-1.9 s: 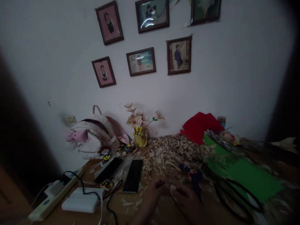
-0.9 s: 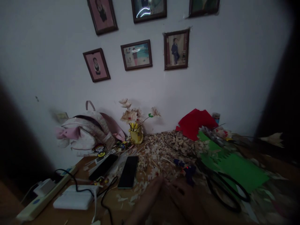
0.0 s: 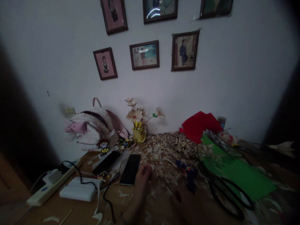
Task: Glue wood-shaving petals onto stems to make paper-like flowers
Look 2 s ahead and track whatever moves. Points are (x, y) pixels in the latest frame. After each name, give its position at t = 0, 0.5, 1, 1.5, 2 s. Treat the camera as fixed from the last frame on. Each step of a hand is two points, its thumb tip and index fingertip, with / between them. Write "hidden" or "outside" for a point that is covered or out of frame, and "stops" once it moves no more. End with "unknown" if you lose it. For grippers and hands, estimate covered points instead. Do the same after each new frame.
left hand: (153, 166)/(151, 168) (152, 168)/(151, 168) (151, 167)/(150, 166) (153, 167)/(149, 164) (151, 167)/(148, 163)
right hand: (176, 195)/(174, 197) (171, 192)/(171, 196) stops

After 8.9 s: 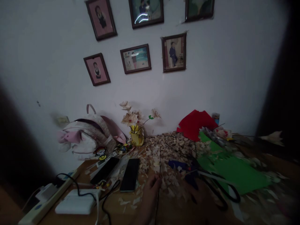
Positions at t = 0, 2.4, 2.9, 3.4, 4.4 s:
blue hot glue gun: (185, 170) hidden (186, 166) (184, 172) (176, 176)
left hand: (161, 178)/(159, 184) (160, 176)/(158, 183) (157, 175)/(157, 181) (159, 176)/(160, 183) (155, 177)/(157, 176)

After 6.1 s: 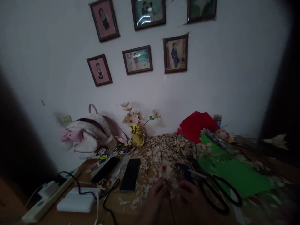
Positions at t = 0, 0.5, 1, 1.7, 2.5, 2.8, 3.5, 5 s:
wood-shaving flower on a dark stem: (165, 171) (164, 168) (164, 170) (167, 181) (171, 185) (171, 186) (173, 188) (175, 195)
pale wood-shaving petal: (175, 185) (181, 182) (180, 181) (181, 181) (177, 183) (176, 184) (176, 185) hidden
left hand: (169, 186)/(168, 193) (164, 179)/(164, 185) (151, 174)/(157, 172) (148, 180)/(157, 173) (152, 183)/(163, 177) (152, 185)/(163, 179) (155, 184)/(164, 181) (158, 188)/(163, 192)
right hand: (177, 188)/(178, 189) (181, 184)/(181, 187) (183, 184)/(182, 187) (184, 185)/(183, 188) (181, 186)/(179, 189) (181, 185)/(179, 188) (181, 183)/(179, 185) (182, 183)/(180, 182)

